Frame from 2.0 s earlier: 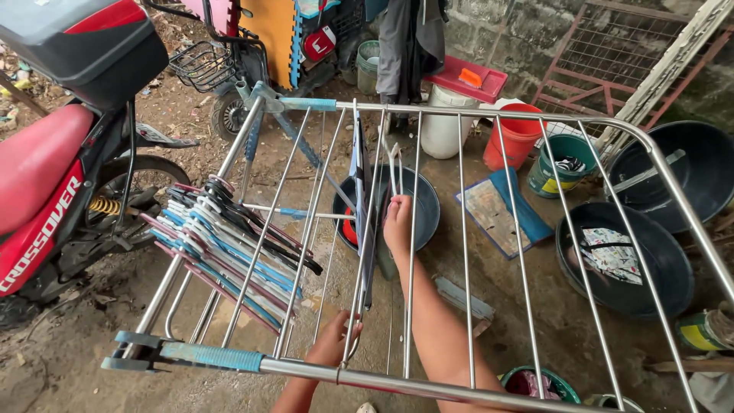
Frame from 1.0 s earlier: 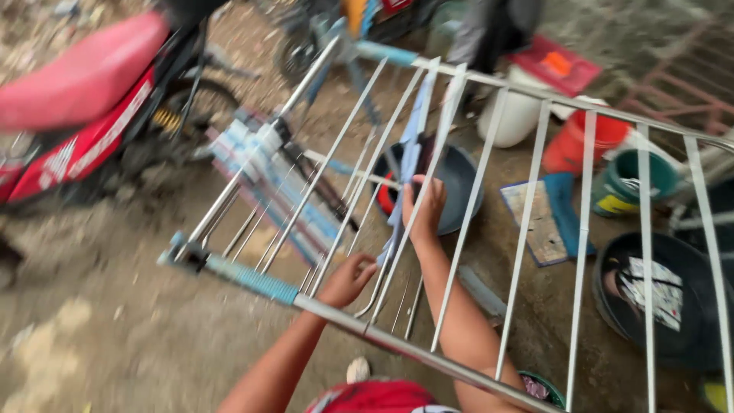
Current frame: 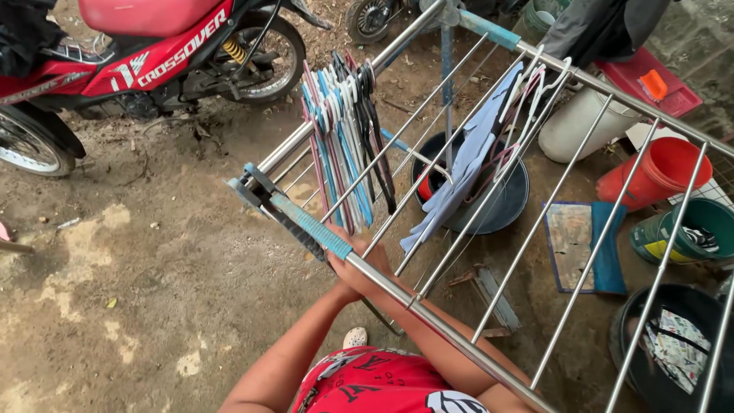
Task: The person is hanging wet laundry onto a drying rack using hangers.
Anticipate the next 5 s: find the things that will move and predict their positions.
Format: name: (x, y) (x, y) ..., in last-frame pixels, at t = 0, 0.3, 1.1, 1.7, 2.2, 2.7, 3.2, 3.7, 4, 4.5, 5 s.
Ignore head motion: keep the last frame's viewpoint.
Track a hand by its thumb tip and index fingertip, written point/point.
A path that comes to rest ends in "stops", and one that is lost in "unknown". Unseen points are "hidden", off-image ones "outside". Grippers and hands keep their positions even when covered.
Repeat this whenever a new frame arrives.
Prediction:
pink plastic hanger: (319, 166) (315, 157) (278, 151) (439, 303) outside outside outside outside outside outside outside
pink striped shirt: (524, 389) (524, 389) (524, 389) (524, 389) (524, 389) (524, 389) (514, 375) (576, 398) outside outside outside
left hand: (386, 278)/(387, 265) (382, 275)/(380, 262) (378, 280)/(378, 275) (396, 290)/(392, 279) outside outside (501, 371)/(499, 355) (551, 411)/(555, 388) outside outside (677, 378)/(716, 366)
right hand: (327, 251)/(326, 224) (341, 244)/(351, 219) (339, 211)/(344, 215) (499, 357)/(496, 343) outside outside outside outside outside outside outside

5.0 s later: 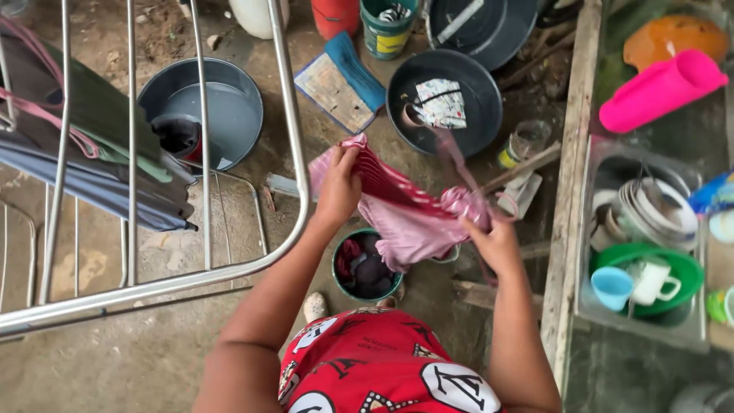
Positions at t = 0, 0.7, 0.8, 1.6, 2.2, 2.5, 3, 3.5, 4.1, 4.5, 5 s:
pink plastic hanger: (461, 178) (439, 163) (433, 164) (369, 154) (376, 144) (401, 150) (397, 146) (414, 146) (478, 59) outside (391, 45)
pink striped shirt: (399, 212) (374, 197) (391, 208) (372, 196) (386, 200) (393, 201) (383, 197) (401, 199) (417, 154) (465, 112) (382, 141)
left hand: (350, 177)/(358, 148) (398, 173)/(409, 150) (390, 170)/(399, 151) (320, 182)/(324, 162) (332, 155)/(336, 143) (348, 160)/(358, 152) (352, 151)/(355, 142) (333, 145)/(330, 136) (352, 136)/(301, 97) (296, 132)/(300, 134) (367, 207)/(361, 197)
right hand: (467, 217)/(474, 202) (454, 165)/(451, 161) (454, 166)/(465, 149) (453, 176)/(458, 170) (471, 151)/(458, 154) (451, 145)/(440, 147) (445, 164)/(439, 156) (463, 162)/(467, 159) (529, 93)/(537, 98) (592, 51)/(596, 49) (404, 105)/(400, 95)

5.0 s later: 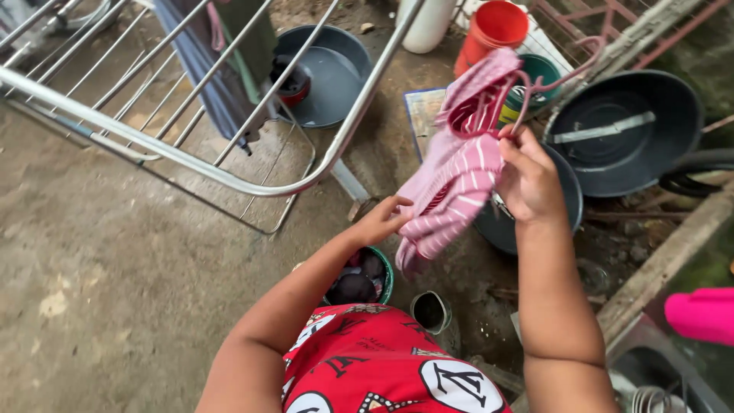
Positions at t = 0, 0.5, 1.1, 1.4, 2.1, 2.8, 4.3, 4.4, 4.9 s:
pink plastic hanger: (525, 89) (584, 96) (450, 115) (397, 80) (316, 64) outside outside stops
pink striped shirt: (461, 166) (449, 197) (388, 172) (347, 135) (322, 134) (331, 9) (327, 60) (327, 58) (307, 29)
left hand: (409, 216)/(409, 206) (372, 230)/(371, 211) (335, 203)/(338, 193) (335, 153)/(306, 121) (302, 113)/(298, 118) (314, 12)/(308, 18) (337, 134)/(341, 128) (321, 143)/(330, 133) (198, 75)/(201, 72)
right hand: (503, 144)/(504, 135) (562, 121)/(566, 110) (429, 118)/(432, 116) (373, 106)/(375, 101) (372, 137)/(379, 126) (383, 141)/(383, 134) (351, 149)/(349, 144) (349, 149)/(347, 143) (327, 142)/(325, 137)

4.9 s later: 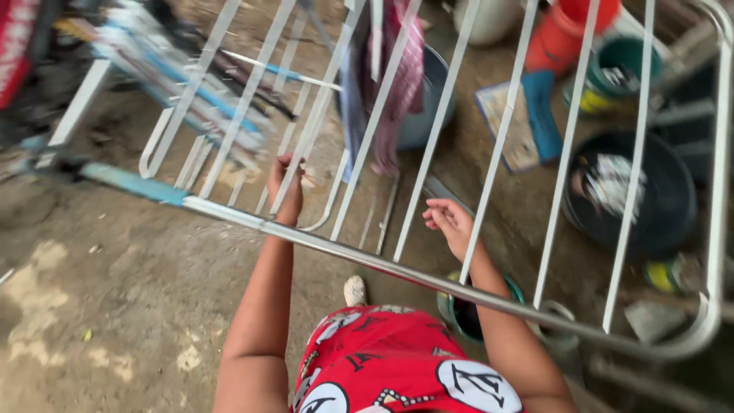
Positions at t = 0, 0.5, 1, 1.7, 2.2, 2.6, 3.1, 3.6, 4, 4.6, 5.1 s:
blue plastic hanger: hidden (188, 133) (188, 123) (272, 194) (255, 210) (412, 275) (492, 291) (500, 317) (534, 314) (653, 270) outside
maroon garment: hidden hidden hidden hidden (435, 254) (435, 254) (435, 254) (451, 266) (452, 265) (603, 255) (584, 270)
left hand: (297, 163)/(299, 158) (229, 172)/(222, 172) (227, 152)/(234, 158) (299, 226)/(302, 227) (306, 221)/(307, 221) (401, 259)/(405, 262) (453, 268)/(450, 265) (452, 275)/(451, 271) (454, 270)/(452, 267) (619, 245)/(627, 243) (635, 359)/(648, 358)
right hand: (436, 212)/(429, 204) (425, 228)/(419, 220) (429, 233)/(423, 224) (419, 234)/(416, 225) (495, 267)/(493, 258) (514, 280)/(510, 274) (511, 318)/(512, 319) (497, 341)/(489, 341) (510, 320)/(505, 321) (598, 272)/(608, 263) (624, 257)/(613, 251)

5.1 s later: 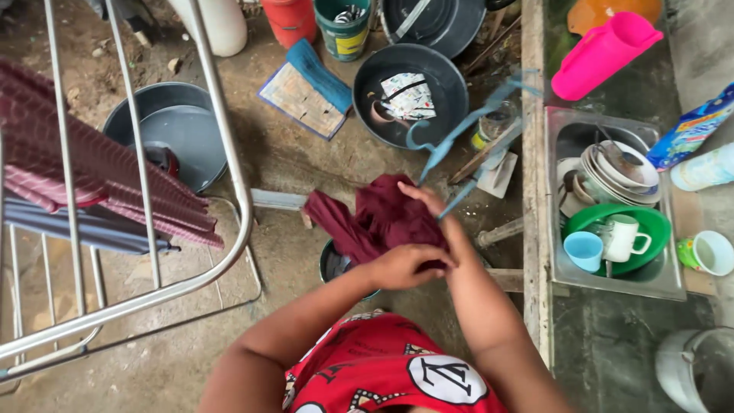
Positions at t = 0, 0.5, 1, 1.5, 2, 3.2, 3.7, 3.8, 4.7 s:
blue plastic hanger: (470, 143) (502, 202) (467, 151) (415, 195) (407, 211) (362, 180) (371, 171) (368, 169) (387, 183)
maroon garment: (378, 220) (401, 226) (387, 220) (383, 218) (337, 208) (359, 214) (379, 211) (379, 213) (376, 225)
left hand: (440, 276)/(448, 267) (376, 209)/(378, 198) (350, 187)/(358, 185) (323, 192)/(338, 167) (342, 190)/(351, 172) (318, 180)/(335, 162) (345, 174)/(365, 155) (344, 168)/(360, 153) (339, 171)/(332, 152)
right hand: (410, 182)/(404, 181) (417, 190)/(403, 191) (464, 193)/(458, 197) (453, 211)/(449, 214) (445, 224)/(448, 223) (433, 210)/(450, 209) (451, 206)/(464, 192) (445, 197)/(460, 170) (438, 200)/(444, 196)

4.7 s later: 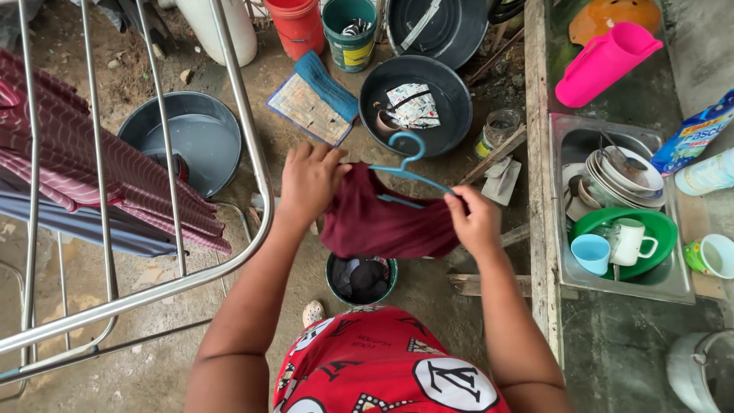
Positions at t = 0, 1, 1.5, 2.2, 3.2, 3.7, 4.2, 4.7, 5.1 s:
blue plastic hanger: (396, 178) (411, 188) (402, 179) (412, 178) (275, 161) (199, 142) (118, 107) (88, 115) (43, 39)
maroon garment: (384, 220) (399, 233) (391, 222) (401, 223) (304, 222) (209, 198) (106, 140) (129, 190) (105, 155)
left hand: (349, 166)/(342, 147) (359, 182)/(354, 175) (350, 176)/(341, 170) (349, 176)/(351, 163) (228, 246)/(220, 231) (122, 257)/(107, 244) (133, 187)/(131, 182) (117, 163)/(122, 172) (81, 90)/(86, 96)
right hand: (446, 195)/(451, 192) (480, 207)/(477, 205) (450, 208)/(451, 192) (462, 203)/(467, 187) (310, 198)/(308, 200) (220, 171)/(224, 174) (139, 141)/(146, 147) (119, 151)/(112, 145) (205, 170)/(206, 158)

